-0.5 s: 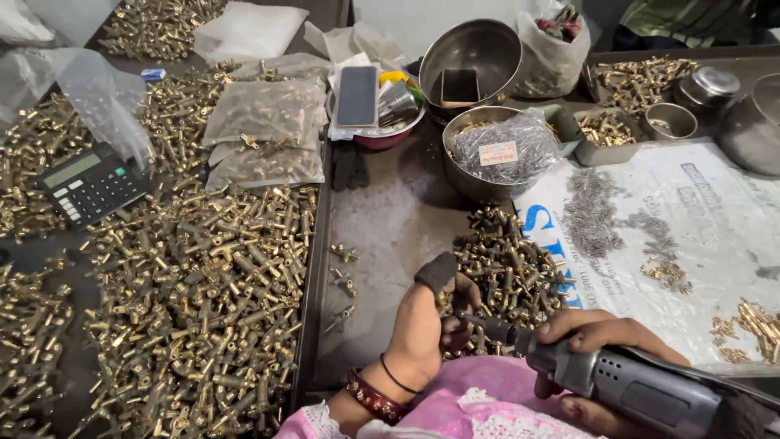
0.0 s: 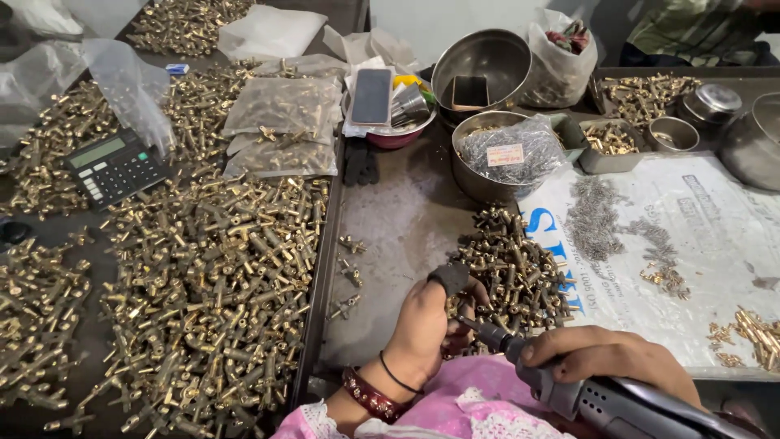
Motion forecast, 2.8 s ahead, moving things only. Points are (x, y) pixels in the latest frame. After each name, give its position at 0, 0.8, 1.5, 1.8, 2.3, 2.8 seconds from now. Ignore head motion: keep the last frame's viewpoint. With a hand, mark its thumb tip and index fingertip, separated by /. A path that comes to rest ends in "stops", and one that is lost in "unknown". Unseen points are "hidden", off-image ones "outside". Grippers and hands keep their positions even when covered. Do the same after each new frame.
grey electric screwdriver: (607, 404) (614, 390) (631, 364) (625, 337) (619, 353) (617, 347)
small brass valve fitting: hidden hidden (459, 239) (447, 289) (463, 304) (462, 315)
left hand: (453, 270)/(479, 300) (364, 225)/(360, 204) (448, 252)/(461, 241) (452, 261)/(456, 264) (455, 260)/(481, 297) (458, 284)/(485, 292)
right hand: (589, 399)/(568, 374) (564, 396)/(576, 359) (583, 375)/(593, 332) (579, 355)/(582, 311) (573, 379)/(575, 328) (580, 378)/(571, 320)

